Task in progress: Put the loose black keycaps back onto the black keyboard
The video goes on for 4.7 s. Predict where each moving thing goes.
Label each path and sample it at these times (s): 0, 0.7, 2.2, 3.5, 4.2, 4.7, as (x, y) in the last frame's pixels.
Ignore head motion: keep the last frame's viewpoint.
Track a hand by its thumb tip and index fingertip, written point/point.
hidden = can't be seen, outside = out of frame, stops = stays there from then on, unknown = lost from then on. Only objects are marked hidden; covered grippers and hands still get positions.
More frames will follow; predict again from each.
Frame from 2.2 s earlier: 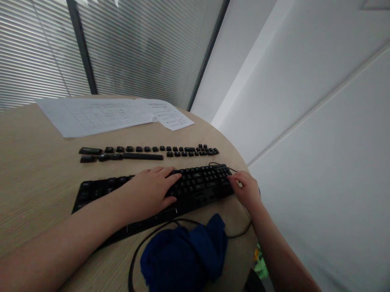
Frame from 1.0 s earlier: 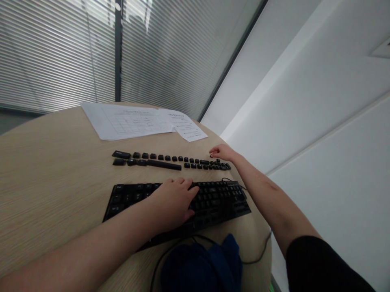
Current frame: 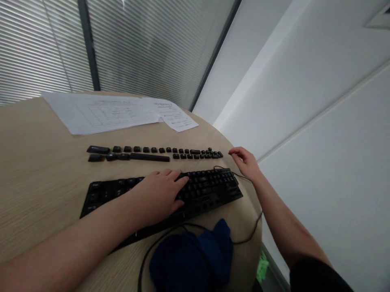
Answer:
small black keycap: (230, 153) (234, 176) (234, 183) hidden hidden hidden
small black keycap: (210, 149) (210, 149) (210, 149) (213, 141) (234, 178) (235, 178)
right hand: (232, 154)/(228, 152) (234, 184)/(230, 179) (231, 185)/(231, 187) (214, 142)/(213, 142) (233, 180)/(232, 181) (237, 179)/(233, 177)

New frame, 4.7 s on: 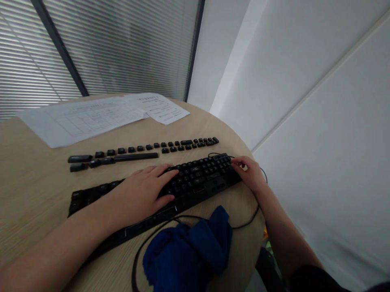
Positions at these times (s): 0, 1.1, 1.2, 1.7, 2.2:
right hand: (234, 164)/(231, 163) (234, 167)/(233, 165) (233, 168)/(232, 167) (233, 170)/(232, 171) (233, 171)/(232, 172)

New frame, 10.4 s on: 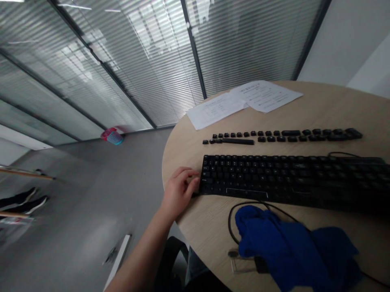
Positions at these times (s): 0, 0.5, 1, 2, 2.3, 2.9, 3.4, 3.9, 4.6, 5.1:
small black keycap: (214, 136) (214, 136) (214, 136) (208, 130) (216, 173) (216, 182) (215, 184) (213, 185) stops
left hand: (197, 180)/(200, 178) (204, 190)/(207, 180) (206, 191)/(208, 180) (206, 191)/(205, 182) (204, 191)/(205, 182) (203, 189)/(207, 183) (201, 188)/(205, 183) (201, 187)/(204, 183) (202, 192)/(203, 181) (203, 193)/(206, 183)

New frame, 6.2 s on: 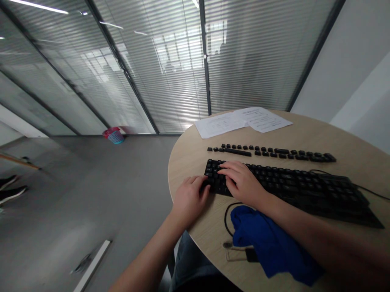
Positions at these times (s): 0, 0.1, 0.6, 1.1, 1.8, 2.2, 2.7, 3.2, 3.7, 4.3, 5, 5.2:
small black keycap: (223, 146) (223, 146) (223, 146) (223, 146) (223, 146) (223, 146) (223, 144) (220, 139) (226, 175) (223, 181) stops
left hand: (208, 186)/(208, 179) (209, 184)/(207, 176) (210, 181)/(207, 173) (204, 183)/(207, 175) (208, 189)/(210, 180) (215, 195)/(214, 178) (214, 194)/(209, 174) (213, 193)/(209, 173) (210, 190)/(208, 176) stops
right hand: (228, 177)/(218, 174) (229, 177)/(218, 173) (228, 176)/(217, 173) (228, 176)/(217, 173) (229, 174)/(219, 172) (235, 146)/(231, 147) (224, 144)/(225, 144) (223, 140)/(222, 140) (229, 177)/(229, 174) (225, 184)/(224, 182) stops

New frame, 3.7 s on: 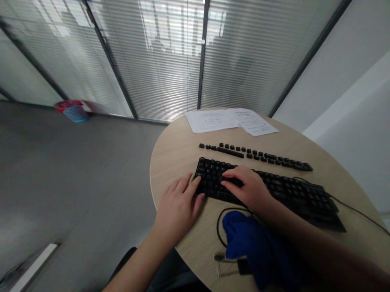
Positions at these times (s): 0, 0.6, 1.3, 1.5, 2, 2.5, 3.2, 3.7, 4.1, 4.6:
small black keycap: (221, 178) (216, 184) stops
right hand: (223, 181)/(223, 177) (218, 187)/(217, 186) (218, 188)/(217, 185) (219, 188)/(218, 185) (218, 189)/(218, 188) (219, 188)/(216, 188) (219, 187)/(216, 186) (218, 189)/(217, 190) (219, 190)/(216, 190) (220, 190)/(214, 184)

